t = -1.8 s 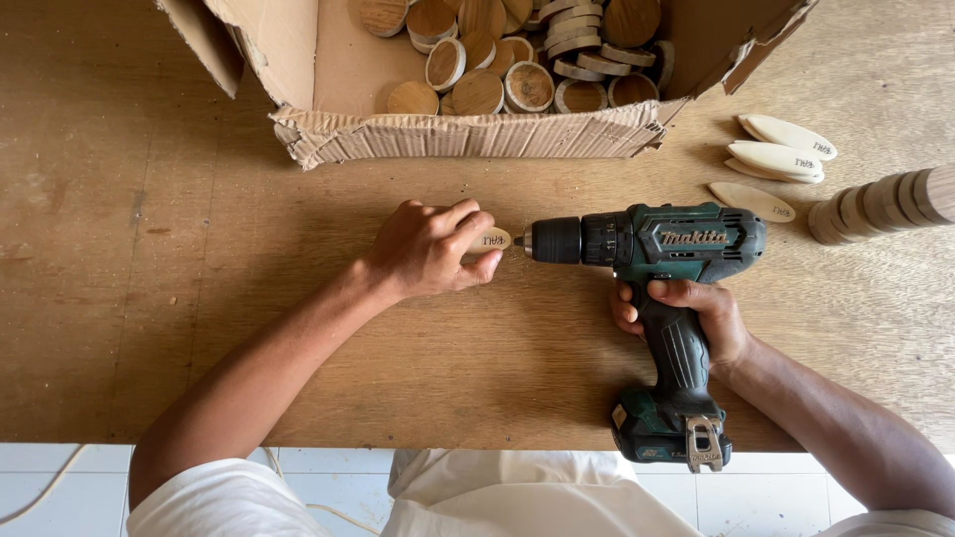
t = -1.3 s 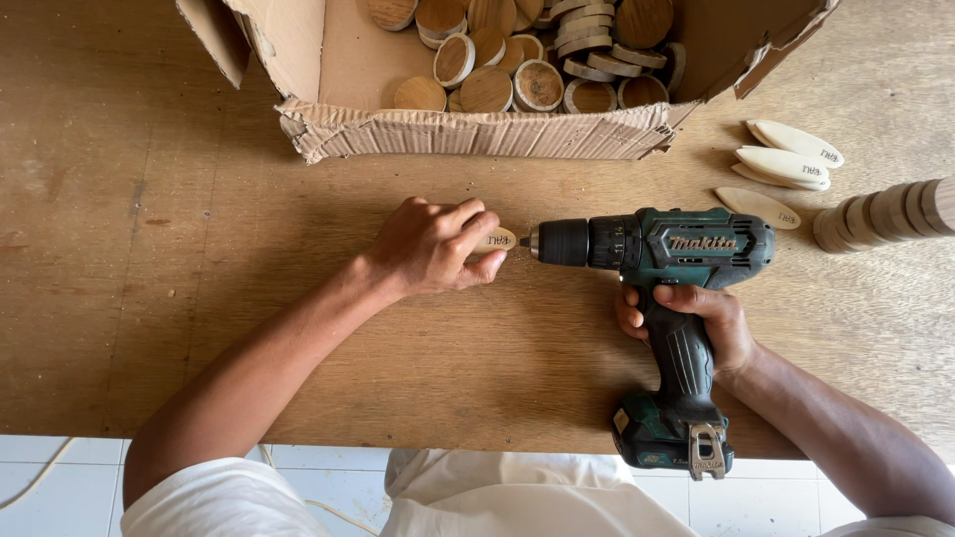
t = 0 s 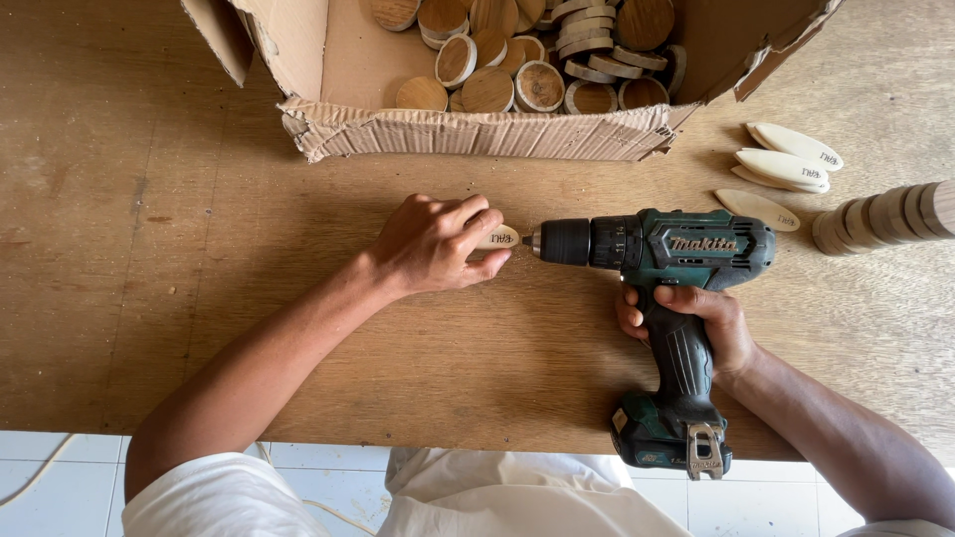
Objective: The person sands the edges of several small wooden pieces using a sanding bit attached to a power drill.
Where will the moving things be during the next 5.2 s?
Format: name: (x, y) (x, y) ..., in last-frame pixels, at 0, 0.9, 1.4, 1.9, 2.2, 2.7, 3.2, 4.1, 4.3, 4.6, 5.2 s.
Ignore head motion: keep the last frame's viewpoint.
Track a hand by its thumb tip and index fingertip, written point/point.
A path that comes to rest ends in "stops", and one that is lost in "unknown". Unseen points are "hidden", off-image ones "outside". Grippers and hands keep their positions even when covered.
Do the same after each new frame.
surfboard-shaped wooden piece marked BALI: (491, 237) (490, 239) (492, 240) (492, 244) (494, 241) (487, 241) (455, 204) (639, 191) (757, 201) (820, 152) (811, 143)
left hand: (503, 251)/(495, 227) (504, 254)/(495, 228) (506, 258)/(495, 231) (504, 258)/(489, 238) (507, 256)/(499, 229) (497, 255)/(490, 225) (463, 226)/(465, 188) (650, 219)/(651, 167) (761, 225)/(733, 188) (790, 184)/(788, 155) (818, 185)/(816, 143)
right hand: (664, 289)/(631, 290) (668, 283)/(633, 284) (667, 288)/(633, 288) (667, 291)/(633, 291) (668, 291)/(634, 291) (668, 290)/(631, 293) (677, 296)/(626, 291) (654, 296)/(614, 271) (654, 297)/(614, 269) (652, 298)/(615, 266) (671, 299)/(625, 286)

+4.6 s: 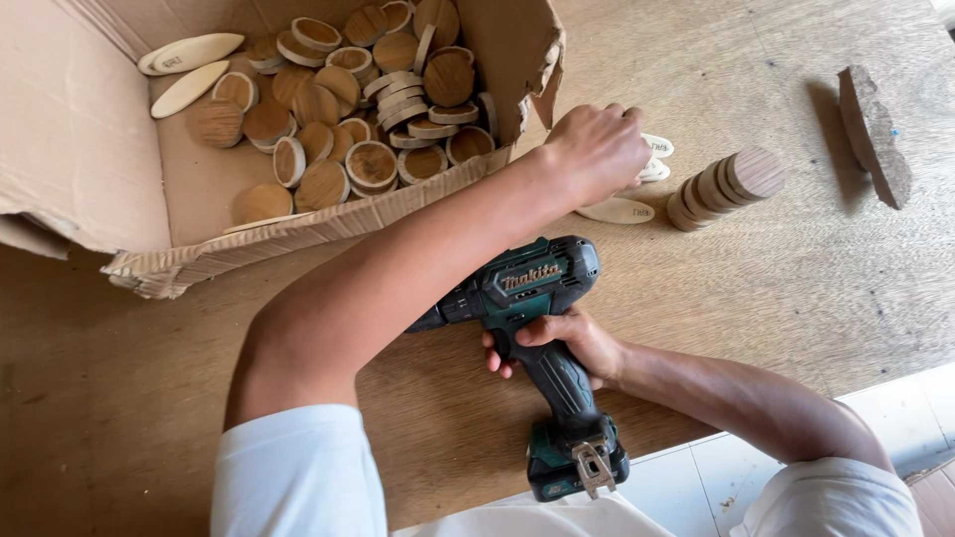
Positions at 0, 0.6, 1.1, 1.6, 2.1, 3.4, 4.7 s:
surfboard-shaped wooden piece marked BALI: (642, 149) (629, 146) (619, 143) stops
round wooden disc with white rim: (215, 124) (215, 124) (215, 124) hidden hidden (348, 320) (348, 323)
left hand: (631, 181)/(621, 157) (660, 172)/(646, 136) (510, 82)/(508, 108) (196, 144)/(209, 133) (209, 138)/(208, 81) (349, 333)/(333, 323) (339, 331)/(336, 329)
right hand: (519, 335)/(485, 312) (524, 338)/(489, 334) (525, 342)/(483, 337) (523, 335)/(480, 319) (522, 332)/(481, 317) (536, 331)/(484, 330) (534, 331)/(481, 332)

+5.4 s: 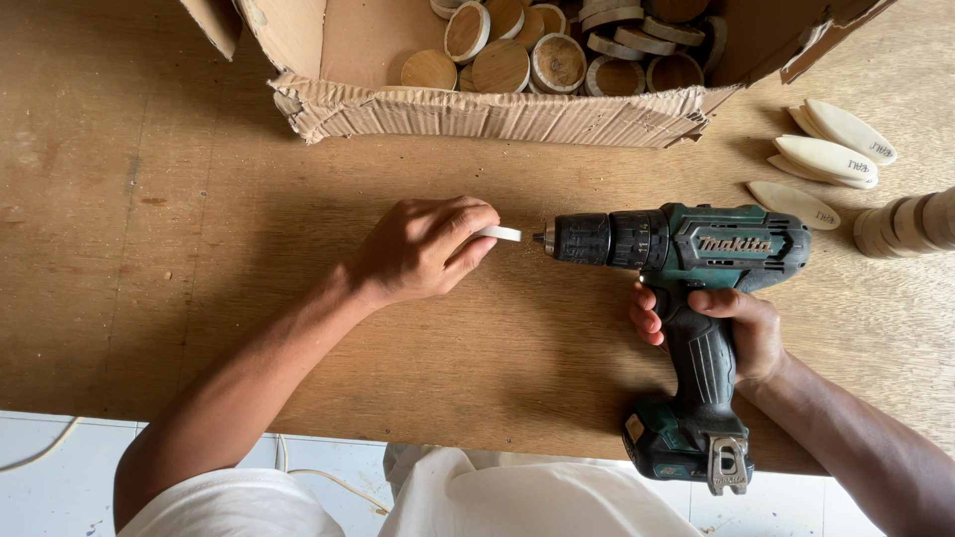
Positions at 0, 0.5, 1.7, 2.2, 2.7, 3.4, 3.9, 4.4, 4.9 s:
left hand: (489, 237)/(497, 224) (492, 239)/(502, 216) (498, 237)/(508, 216) (487, 232)/(498, 204) (490, 238)/(493, 218) (498, 239)/(502, 219) (500, 234)/(504, 216) (497, 237)/(502, 221) (494, 244)/(501, 224)
right hand: (706, 301)/(643, 293) (696, 299)/(650, 294) (689, 306)/(654, 300) (696, 306)/(658, 304) (697, 314)/(665, 317) (690, 317)/(666, 320) (692, 314)/(667, 318) (692, 314)/(665, 320) (690, 312)/(661, 301)

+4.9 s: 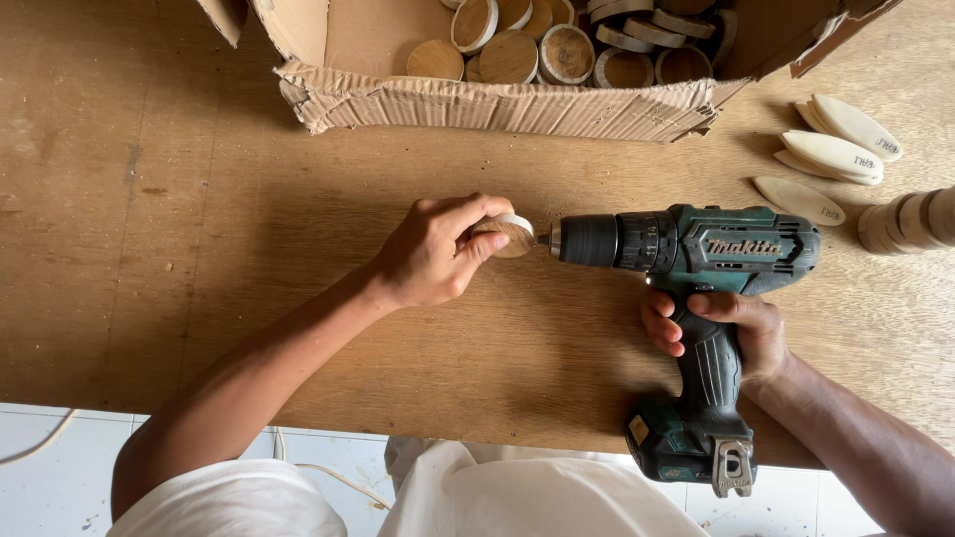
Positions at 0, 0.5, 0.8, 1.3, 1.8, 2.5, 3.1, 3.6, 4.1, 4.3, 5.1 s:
left hand: (501, 237)/(508, 217) (502, 232)/(501, 228) (504, 233)/(500, 231) (502, 234)/(498, 234) (508, 231)/(498, 231) (516, 246)/(504, 232) (509, 243)/(509, 235) (497, 237)/(499, 226) stops

